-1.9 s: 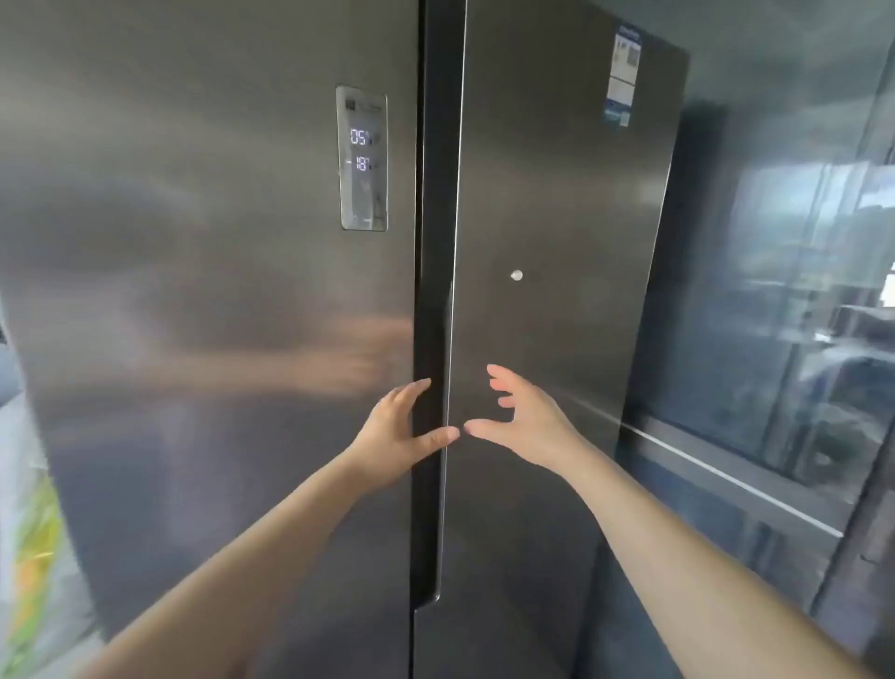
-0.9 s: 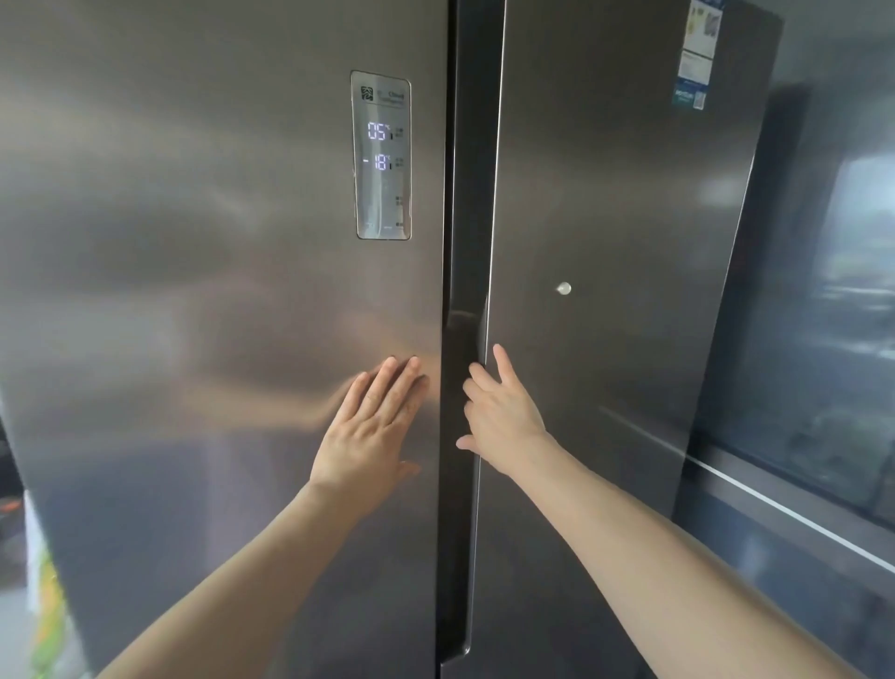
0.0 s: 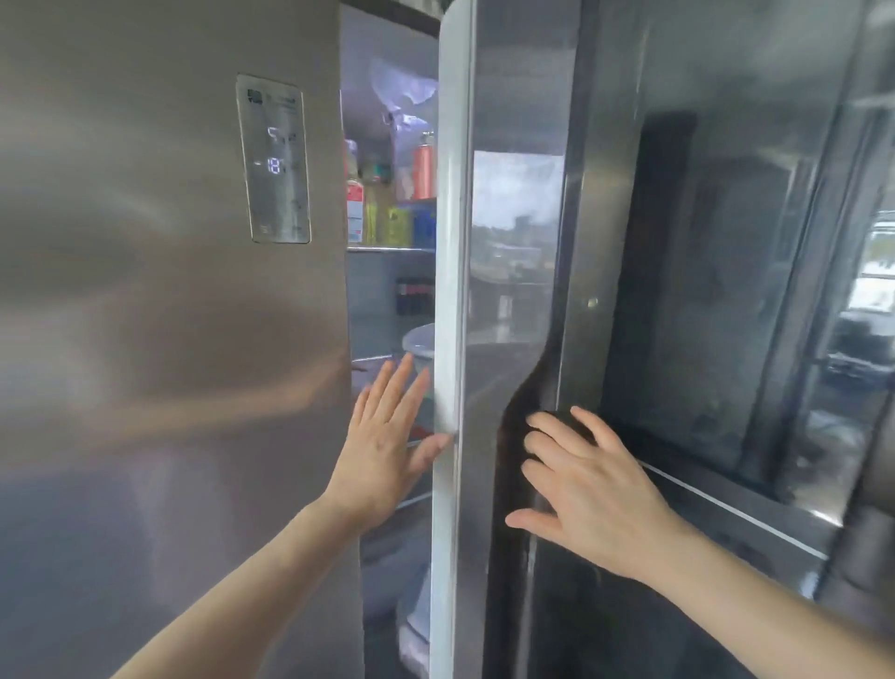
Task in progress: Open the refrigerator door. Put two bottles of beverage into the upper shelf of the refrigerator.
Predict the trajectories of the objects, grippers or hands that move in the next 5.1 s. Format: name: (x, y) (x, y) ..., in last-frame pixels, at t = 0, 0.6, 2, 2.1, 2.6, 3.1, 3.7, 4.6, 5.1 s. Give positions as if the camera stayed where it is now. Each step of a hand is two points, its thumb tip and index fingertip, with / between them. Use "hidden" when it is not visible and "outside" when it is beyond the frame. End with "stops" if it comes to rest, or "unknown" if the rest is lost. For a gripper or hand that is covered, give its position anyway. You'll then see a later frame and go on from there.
right refrigerator door: (531, 350) (756, 346) (816, 347) (821, 345) (813, 354) (801, 384) outside stops
left hand: (449, 432)/(427, 368) (622, 420)/(629, 382) outside outside outside outside (663, 581)/(637, 490) outside outside
right hand: (506, 507)/(549, 486) (775, 512)/(795, 460) outside outside outside outside (688, 563)/(722, 469) outside outside

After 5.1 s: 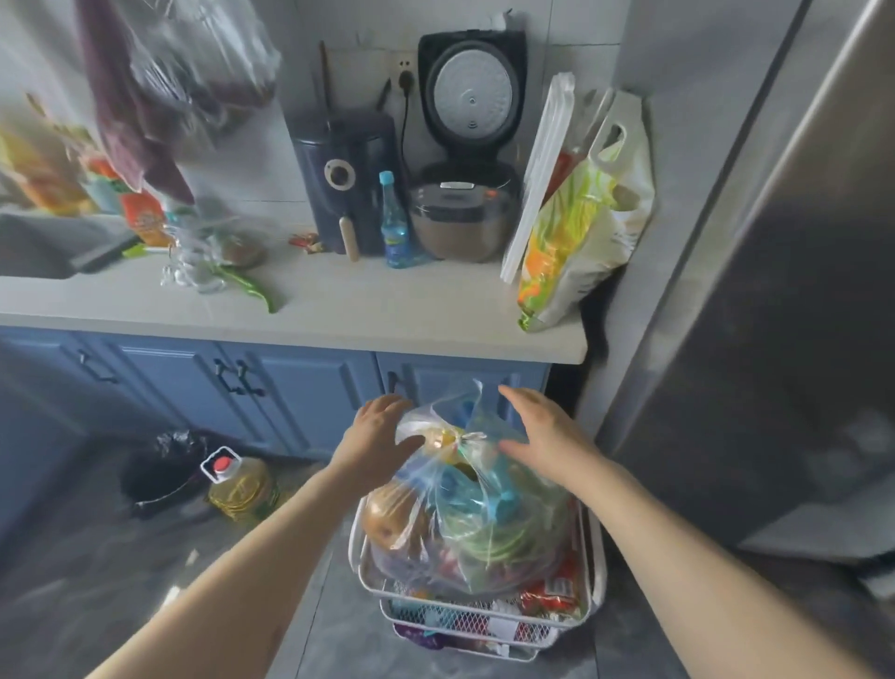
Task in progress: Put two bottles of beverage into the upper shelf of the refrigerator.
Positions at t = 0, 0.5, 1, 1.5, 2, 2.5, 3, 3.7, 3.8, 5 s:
yellow drink bottle with white cap: (439, 440) (439, 440) (439, 440) (439, 440) (439, 440) (439, 440) (439, 440) (453, 444) (450, 442) (452, 417)
blue drink bottle with blue cap: (475, 417) (475, 417) (475, 417) (475, 417) (475, 417) (475, 417) (475, 417) (483, 415) (484, 418) (495, 433)
left hand: (422, 433)/(411, 397) (463, 427)/(452, 424) (439, 419)/(435, 428) (446, 453)/(454, 418) (418, 451)/(422, 456) (442, 447)/(463, 391) (462, 468)/(488, 419) (446, 496)/(465, 457) (446, 497)/(462, 458) (455, 458)/(472, 408)
right hand: (493, 441)/(502, 380) (472, 444)/(476, 401) (470, 458)/(461, 430) (464, 437)/(469, 431) (503, 429)/(508, 440) (572, 454)/(566, 434) (555, 473)/(513, 443) (524, 485)/(503, 468) (524, 477)/(503, 461) (513, 453)/(511, 434)

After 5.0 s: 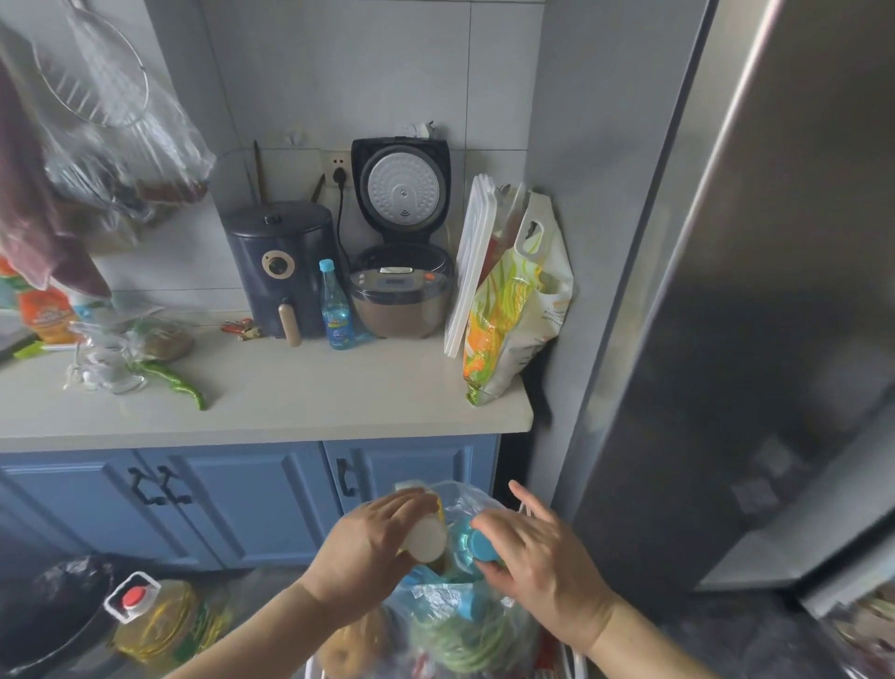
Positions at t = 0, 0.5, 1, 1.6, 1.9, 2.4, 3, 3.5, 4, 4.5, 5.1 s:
yellow drink bottle with white cap: (420, 521) (558, 498) outside outside outside outside outside outside outside outside outside
blue drink bottle with blue cap: (470, 543) (617, 505) outside outside outside outside outside outside outside outside outside
left hand: (424, 562)/(438, 505) (546, 520)/(564, 457) outside outside outside outside outside outside outside outside outside
right hand: (484, 551)/(480, 530) (649, 518)/(665, 484) outside outside outside outside outside outside outside outside outside

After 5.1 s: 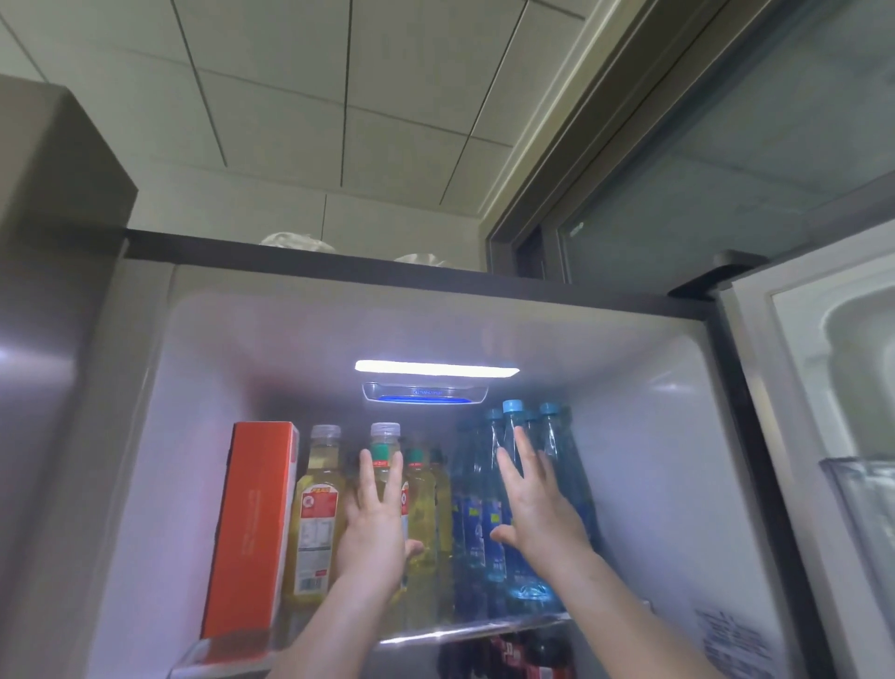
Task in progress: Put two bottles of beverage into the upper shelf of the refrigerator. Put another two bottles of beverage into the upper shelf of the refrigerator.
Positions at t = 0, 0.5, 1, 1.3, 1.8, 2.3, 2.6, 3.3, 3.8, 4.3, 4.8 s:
yellow drink bottle with white cap: (385, 515) (380, 522) (362, 520) stops
blue drink bottle with blue cap: (523, 511) (519, 503) (496, 509) stops
left hand: (426, 536)/(391, 444) (375, 545)/(409, 474) (413, 568)/(402, 487) (456, 614)/(424, 529) unknown
right hand: (488, 522)/(497, 437) (524, 565)/(501, 480) (504, 574)/(506, 486) (513, 642)/(518, 526) unknown

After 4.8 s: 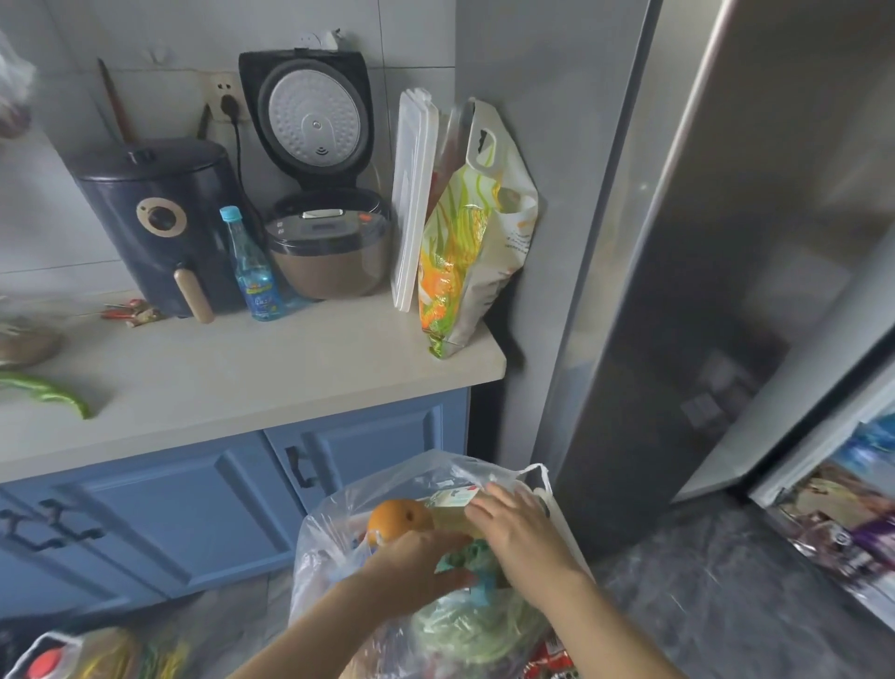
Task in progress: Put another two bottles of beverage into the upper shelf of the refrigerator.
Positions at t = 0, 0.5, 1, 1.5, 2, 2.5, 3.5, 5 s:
blue drink bottle with blue cap: (445, 567) (437, 584) (421, 547) (418, 502) (490, 412) outside outside outside
yellow drink bottle with white cap: (454, 511) (454, 511) (463, 508) (493, 463) (561, 417) outside outside outside
left hand: (471, 575)/(475, 535) (444, 599)/(465, 543) (442, 562)/(440, 514) (443, 508)/(431, 461) (532, 412)/(513, 353) outside outside outside
right hand: (504, 526)/(467, 498) (547, 550)/(512, 491) (524, 555)/(488, 511) (522, 535)/(505, 467) (591, 478)/(591, 396) outside outside outside

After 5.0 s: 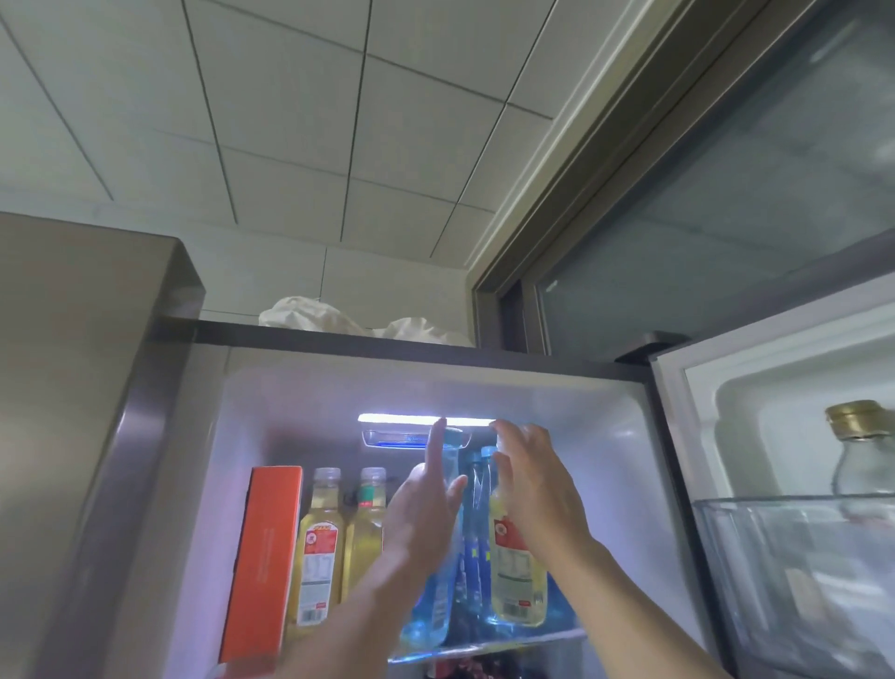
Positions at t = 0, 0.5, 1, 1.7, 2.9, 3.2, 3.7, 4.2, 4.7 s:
blue drink bottle with blue cap: (436, 560) (469, 546) (460, 553) (455, 516) (458, 550) stops
yellow drink bottle with white cap: (516, 553) (527, 547) (527, 559) (489, 563) (372, 562) (407, 557) (413, 546) stops
left hand: (461, 473)/(429, 414) (482, 472)/(451, 427) (483, 484)/(451, 448) (520, 541)/(484, 532) (392, 596)/(380, 505) (417, 592)/(421, 508) (416, 574)/(427, 505) (432, 529)/(434, 511) (460, 536)/(441, 529)
right hand: (499, 451)/(493, 421) (502, 447)/(494, 419) (504, 458)/(499, 431) (473, 455)/(473, 428) (437, 609)/(433, 538) (439, 598)/(430, 529) (442, 594)/(429, 530) (444, 587)/(429, 527) (457, 582)/(460, 507)

